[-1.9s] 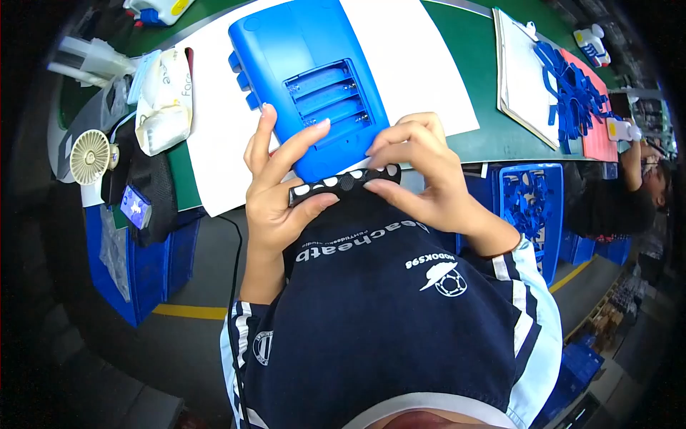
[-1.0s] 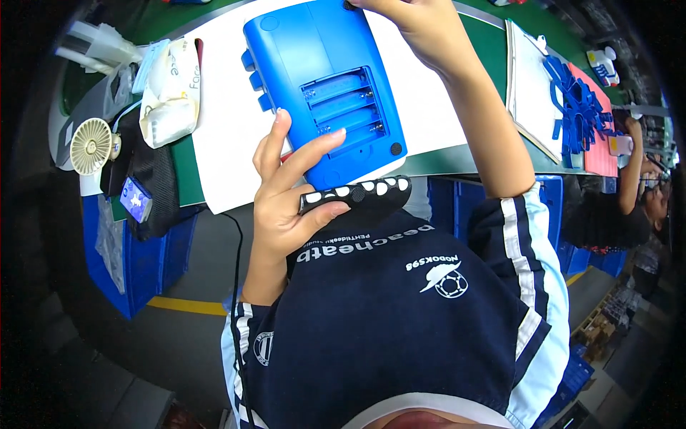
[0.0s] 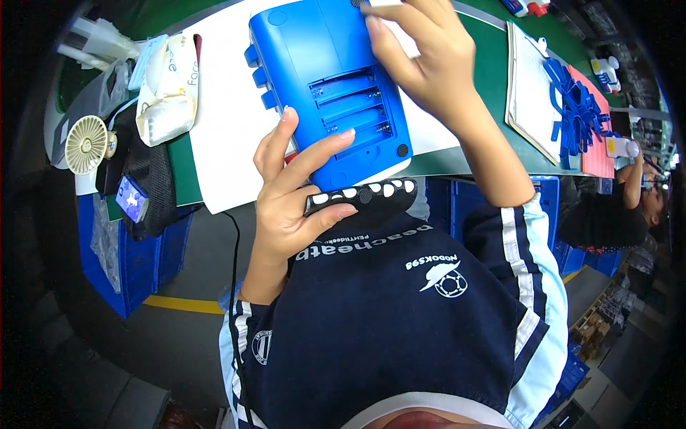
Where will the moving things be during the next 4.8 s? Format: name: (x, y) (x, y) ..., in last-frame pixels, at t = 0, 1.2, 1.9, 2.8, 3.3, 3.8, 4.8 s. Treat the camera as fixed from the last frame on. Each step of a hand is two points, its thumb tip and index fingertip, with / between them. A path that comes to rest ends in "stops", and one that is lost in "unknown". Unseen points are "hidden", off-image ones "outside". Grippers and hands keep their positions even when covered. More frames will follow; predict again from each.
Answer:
blue and white toy sewing machine: (331, 91) (314, 101) (309, 104) (325, 86) (332, 86) (332, 90) (277, 71)
black sheet of adhesive foot pads: (361, 197) (356, 200) (358, 200) (353, 191) (367, 202) (359, 202) (292, 236)
left hand: (359, 217)/(331, 204) (355, 215)/(322, 205) (356, 214)/(329, 201) (360, 205)/(338, 142) (368, 213)/(328, 198) (369, 216)/(328, 203) (250, 232)/(264, 155)
right hand: (370, 21)/(376, 13) (283, 7)/(304, 3) (279, 19)/(294, 4) (354, 201)/(353, 183) (361, 176)/(370, 161) (355, 178)/(361, 166) (352, 106)/(302, 112)

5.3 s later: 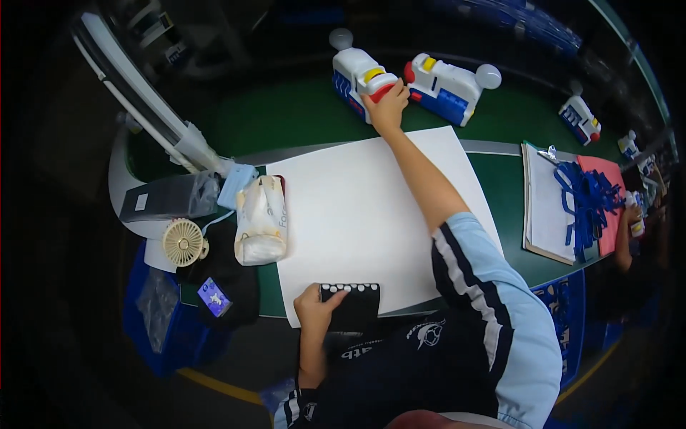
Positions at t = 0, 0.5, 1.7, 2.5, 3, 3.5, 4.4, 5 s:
blue and white toy sewing machine: (362, 84) (520, 158) stops
blue and white toy sewing machine: (444, 90) (454, 95) (400, 232) (406, 216) (407, 218) (410, 230) (407, 226) (406, 215)
black sheet of adhesive foot pads: (350, 305) (352, 308) (432, 296) (431, 290) (433, 289) stops
left hand: (344, 288)/(324, 296) (342, 305)/(328, 290) (419, 305)/(403, 299) (426, 288)/(408, 279) (427, 292)/(412, 281) (429, 292)/(409, 285) (430, 293)/(417, 281) (430, 294)/(416, 280)
right hand: (364, 95)/(400, 80) (480, 81)/(491, 59) (360, 153)/(361, 159) (452, 283)/(459, 266) (455, 259)/(456, 252) (443, 258)/(442, 251) (450, 287)/(453, 268) (457, 200)/(457, 189)

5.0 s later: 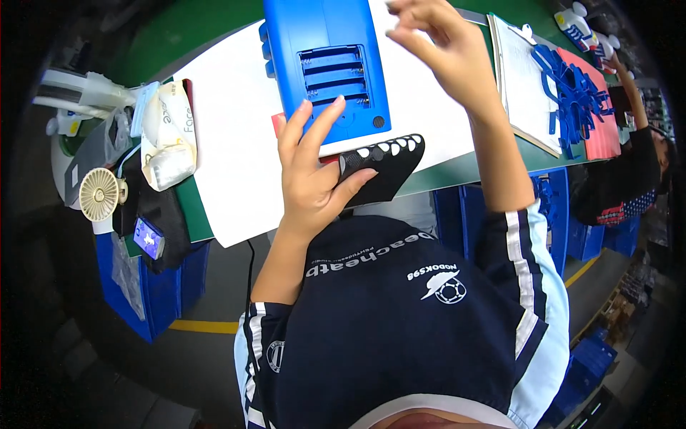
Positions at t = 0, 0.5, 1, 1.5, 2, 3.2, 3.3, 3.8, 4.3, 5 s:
blue and white toy sewing machine: (327, 71) (328, 69) (333, 70) (329, 67) (332, 70) (336, 68) (336, 69) (333, 66) (336, 65) (346, 75)
left hand: (375, 175)/(354, 159) (375, 175)/(354, 162) (379, 175)/(359, 164) (376, 175)/(358, 160) (374, 175)/(359, 159) (383, 170)/(358, 167) (383, 170)/(358, 167) (379, 175)/(360, 162) (380, 166)/(357, 163) (381, 160)/(348, 166)
right hand: (399, 42)/(398, 29) outside (372, 2)/outside (389, 167)/(383, 141) (361, 51)/(363, 36) outside outside (382, 152)/(376, 125) (395, 151)/(394, 138) (344, 127)/(351, 116)

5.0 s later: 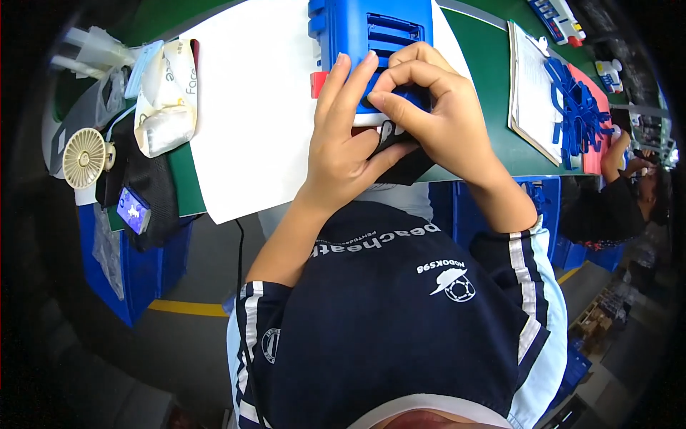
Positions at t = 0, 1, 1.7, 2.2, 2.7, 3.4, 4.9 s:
blue and white toy sewing machine: (373, 54) (361, 39) (321, 13) outside outside stops
blue and white toy sewing machine: hidden (101, 36) (101, 36) (101, 36) (121, 14) (393, 79) (344, 70)
black sheet of adhesive foot pads: (403, 150) (394, 148) (226, 290) (142, 412) (152, 356) (276, 263) (380, 182)
left hand: (404, 144)/(368, 147) (384, 146)/(357, 137) (202, 300)/(189, 185) outside (137, 367)/(149, 338) (259, 316)/(235, 303) (361, 177)/(326, 181)
right hand: (377, 103)/(384, 94) (453, 81)/(439, 73) (374, 29)/(354, 34) outside (141, 3)/outside outside (433, 171)/(444, 153)

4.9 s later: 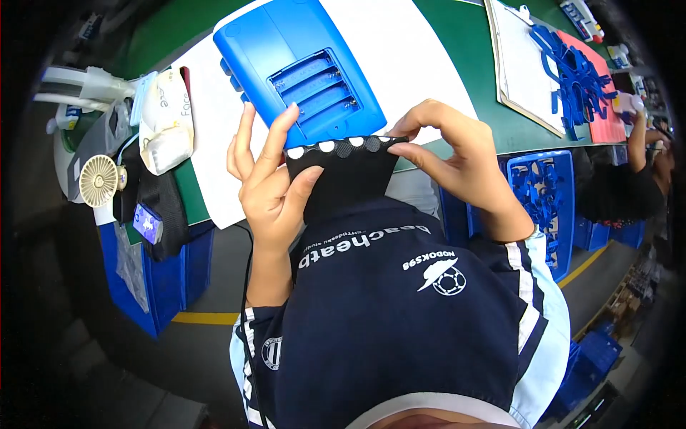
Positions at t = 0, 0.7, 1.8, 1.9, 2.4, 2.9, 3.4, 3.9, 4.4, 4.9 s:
blue and white toy sewing machine: (300, 73) (302, 86) (303, 86) (303, 86) (303, 86) (306, 86) (307, 84) (312, 84) (315, 85) (318, 84)
black sheet of adhesive foot pads: (345, 169) (353, 176) (349, 178) (349, 178) (349, 178) (357, 180) (352, 185) (350, 184) (338, 182) (338, 179)
left hand: (326, 167)/(300, 176) (333, 186)/(306, 179) (335, 186)/(305, 187) unknown
right hand: (400, 151)/(403, 131) (381, 123)/(378, 119) (386, 134)/(385, 120) (394, 140)/(393, 120) (374, 169)/(375, 144) (375, 144)/(374, 126) (339, 145)/(338, 141) (337, 148)/(337, 141) (342, 159)/(331, 151) (343, 184)/(335, 164)

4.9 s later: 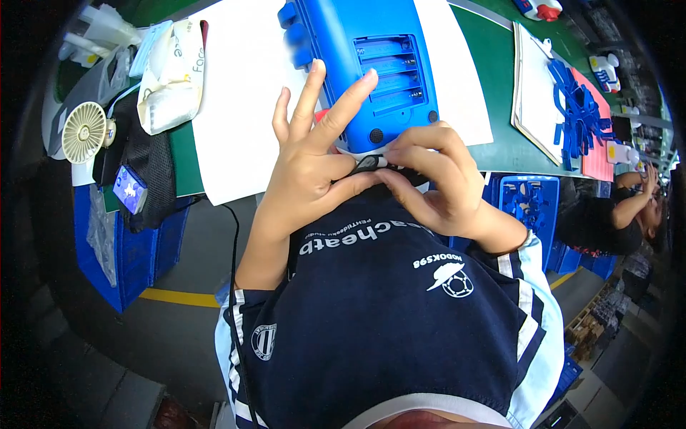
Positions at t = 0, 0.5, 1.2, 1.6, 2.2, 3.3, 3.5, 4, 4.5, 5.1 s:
blue and white toy sewing machine: (364, 66) (362, 69) (356, 59) (361, 60) (351, 57) stops
black sheet of adhesive foot pads: (375, 168) (393, 172) (373, 162) (398, 172) (396, 172) (395, 170) (393, 167) (394, 170) stops
left hand: (376, 181)/(341, 174) (381, 184)/(347, 173) (372, 175)/(337, 177) (374, 181)/(340, 182) (376, 186)/(342, 185) (380, 181)/(338, 177) (378, 180)/(339, 178) (371, 179)/(327, 181) (373, 182)/(327, 182) (371, 184)/(331, 186)
right hand: (383, 174)/(389, 152) (388, 183)/(391, 150) (395, 164)/(403, 152) outside outside (409, 170)/(417, 156) (412, 157)/(419, 146) outside outside outside

